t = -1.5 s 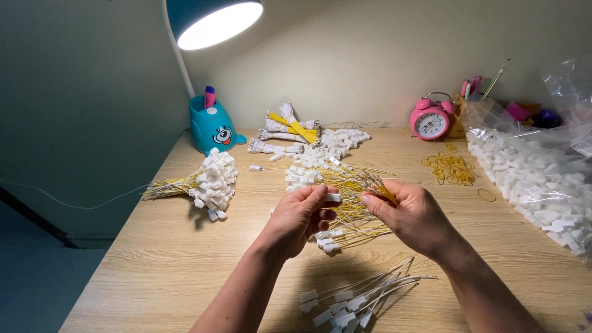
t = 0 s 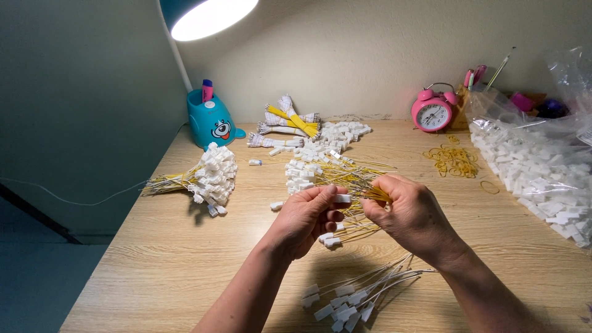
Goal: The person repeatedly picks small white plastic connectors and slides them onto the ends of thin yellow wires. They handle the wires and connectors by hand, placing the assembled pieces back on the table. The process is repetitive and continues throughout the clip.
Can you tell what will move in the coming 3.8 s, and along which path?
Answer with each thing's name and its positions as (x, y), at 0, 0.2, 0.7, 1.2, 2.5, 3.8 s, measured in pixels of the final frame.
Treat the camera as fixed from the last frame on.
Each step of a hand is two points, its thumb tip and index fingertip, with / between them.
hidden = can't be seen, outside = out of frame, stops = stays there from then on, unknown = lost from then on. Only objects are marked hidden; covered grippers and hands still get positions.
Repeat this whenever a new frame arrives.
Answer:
bunch of yellow wires: (377, 193) (375, 196) (375, 198) (376, 194) (419, 166) (378, 193)
white connector with wire: (311, 290) (311, 290) (311, 290) (311, 290) (313, 286) (335, 196)
left hand: (335, 184)/(345, 191) (336, 185)/(346, 192) (340, 187)/(347, 194) (343, 185)/(348, 191) (310, 288)/(312, 281) (344, 200)/(347, 195)
right hand: (369, 201)/(372, 201) (367, 203)/(368, 203) (365, 206)/(361, 198) (362, 201)/(362, 205) (395, 164)/(397, 174) (360, 203)/(368, 216)

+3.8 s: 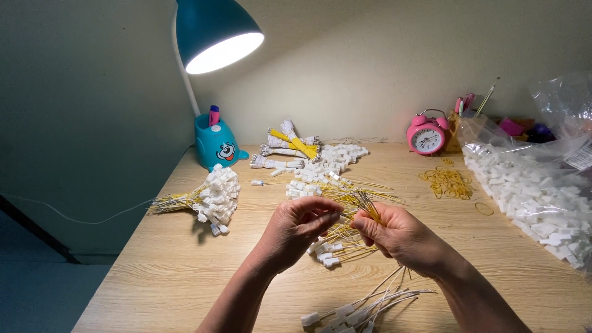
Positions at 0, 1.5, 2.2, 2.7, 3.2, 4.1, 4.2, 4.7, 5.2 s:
bunch of yellow wires: (373, 212) (379, 210) (374, 213) (370, 216) (369, 212) (422, 180) (416, 182) (394, 199) (386, 210)
white connector with wire: (310, 319) (310, 319) (310, 319) (310, 319) (310, 319) (310, 319) (312, 314) (296, 262) (330, 205)
left hand: (340, 219)/(344, 213) (330, 211)/(331, 203) (338, 215)/(337, 206) (337, 212)/(338, 207) (338, 211)/(338, 206) (314, 304)/(315, 286) (306, 321)/(311, 302) (296, 272)/(300, 268) (331, 206)/(332, 195)
right hand: (356, 221)/(363, 234) (363, 216)/(374, 231) (360, 220)/(371, 234) (357, 221)/(359, 226) (356, 214)/(359, 228) (402, 173)/(399, 183) (393, 179)/(393, 187) (373, 203)/(374, 215) (365, 219)/(365, 219)

